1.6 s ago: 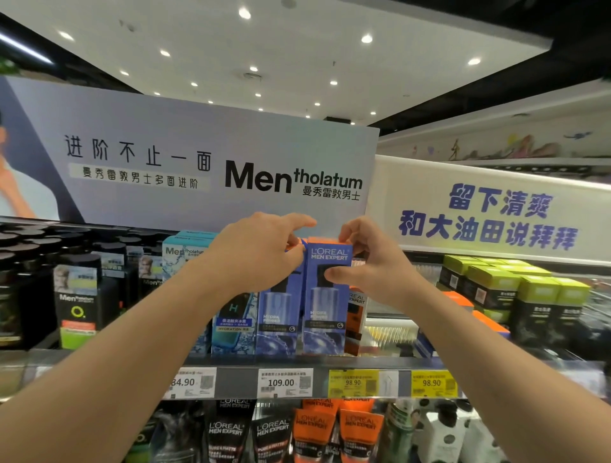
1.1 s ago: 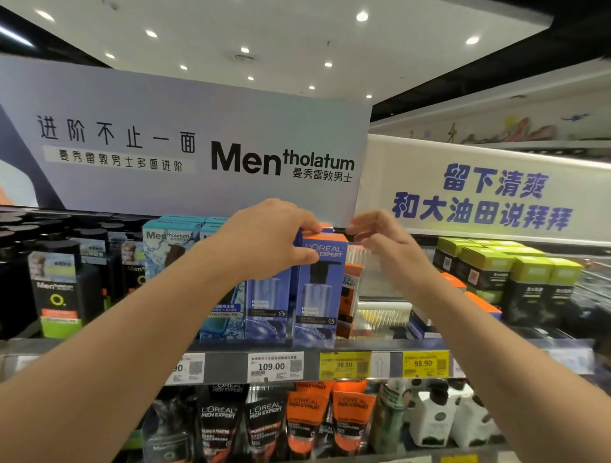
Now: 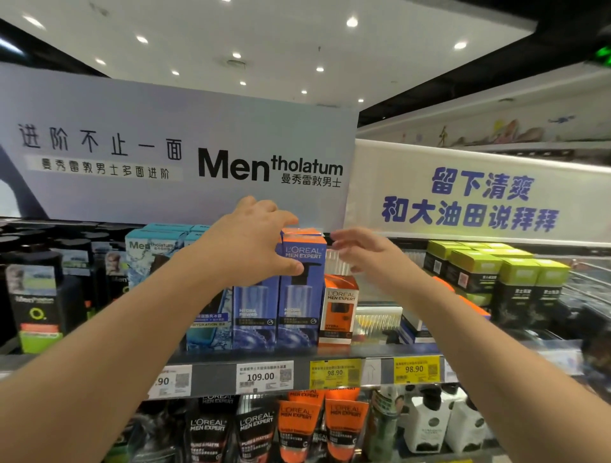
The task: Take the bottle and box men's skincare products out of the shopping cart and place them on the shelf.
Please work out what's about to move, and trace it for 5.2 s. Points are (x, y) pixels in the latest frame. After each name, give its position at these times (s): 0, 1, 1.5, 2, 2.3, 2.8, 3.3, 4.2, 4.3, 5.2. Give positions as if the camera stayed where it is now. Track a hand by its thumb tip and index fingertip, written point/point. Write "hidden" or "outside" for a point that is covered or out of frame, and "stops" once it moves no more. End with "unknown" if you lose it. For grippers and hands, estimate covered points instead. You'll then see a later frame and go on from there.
left hand: (304, 267)/(297, 214) (294, 290)/(282, 243) (305, 274)/(291, 204) (348, 264)/(326, 192) (478, 327)/(427, 239) outside unknown
right hand: (334, 250)/(328, 234) (290, 274)/(302, 237) (320, 246)/(322, 225) (371, 247)/(363, 222) (484, 305)/(464, 274) outside unknown

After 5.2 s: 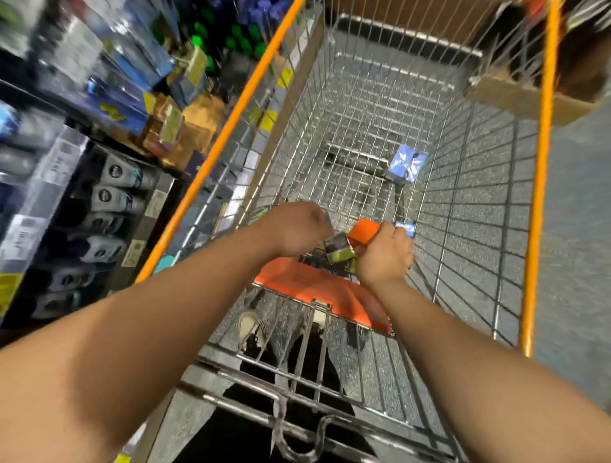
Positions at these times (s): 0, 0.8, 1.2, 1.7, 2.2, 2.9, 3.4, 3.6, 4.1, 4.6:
left hand: (334, 221)/(323, 230) outside/(49, 5) unknown

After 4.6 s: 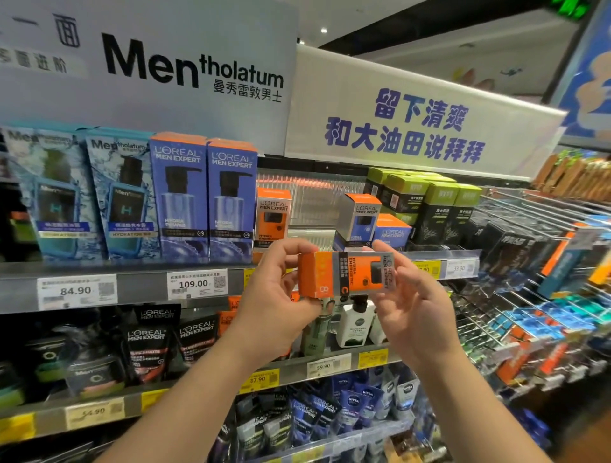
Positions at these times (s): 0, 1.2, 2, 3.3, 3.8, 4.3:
small orange and silver L'Oreal box: (347, 274) (306, 218) (306, 223) hidden hidden hidden
left hand: (331, 301)/(322, 253) (270, 193)/(289, 191) (296, 178)/(309, 168) outside outside outside
right hand: (392, 269)/(372, 248) (305, 197)/(285, 174) (306, 189)/(293, 172) outside outside outside

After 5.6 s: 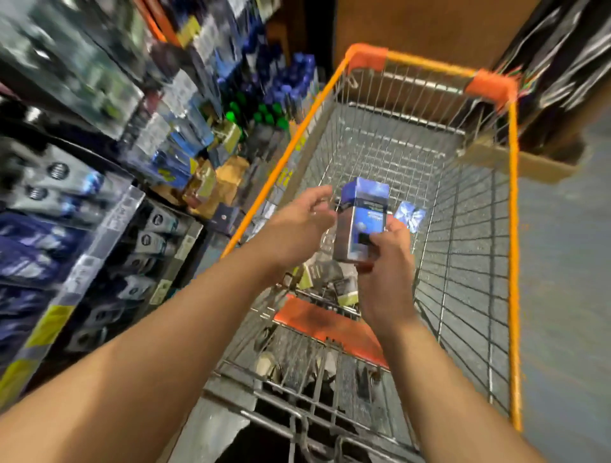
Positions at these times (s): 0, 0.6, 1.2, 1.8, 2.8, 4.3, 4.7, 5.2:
slim blue and silver L'Oreal box: (362, 221) (131, 163) hidden hidden hidden hidden hidden hidden
left hand: (333, 212)/(335, 188) (80, 94)/(121, 78) unknown
right hand: (369, 234)/(372, 216) (203, 179)/(212, 117) unknown

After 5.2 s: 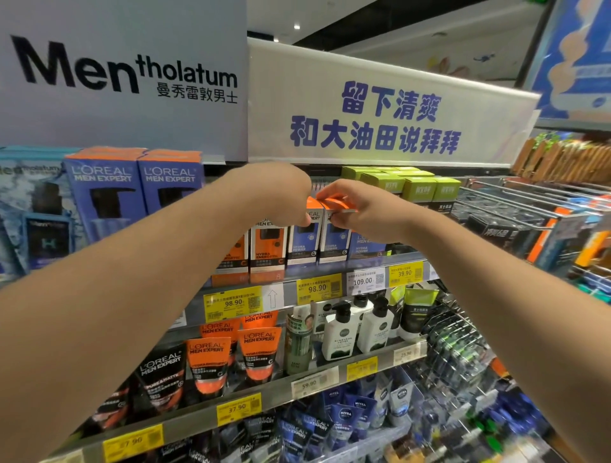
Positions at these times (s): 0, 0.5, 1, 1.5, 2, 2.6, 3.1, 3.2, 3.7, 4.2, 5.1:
slim blue and silver L'Oreal box: (334, 236) (336, 236) (335, 236) (348, 235) stops
left hand: (308, 215)/(297, 205) (297, 227)/(292, 204) (277, 229)/(272, 204) (312, 218)/(294, 182) (531, 258)/(510, 193) outside outside outside outside outside outside
right hand: (334, 218)/(318, 196) (323, 217)/(318, 187) (316, 214)/(302, 192) (328, 195)/(325, 176) (530, 236)/(521, 209) outside outside outside outside outside outside

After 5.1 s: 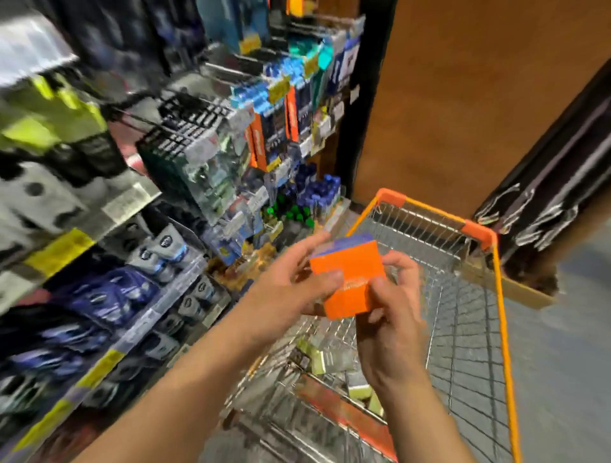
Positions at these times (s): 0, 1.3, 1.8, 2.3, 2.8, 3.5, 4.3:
blue cube box with orange top: (348, 277) outside outside outside outside outside outside

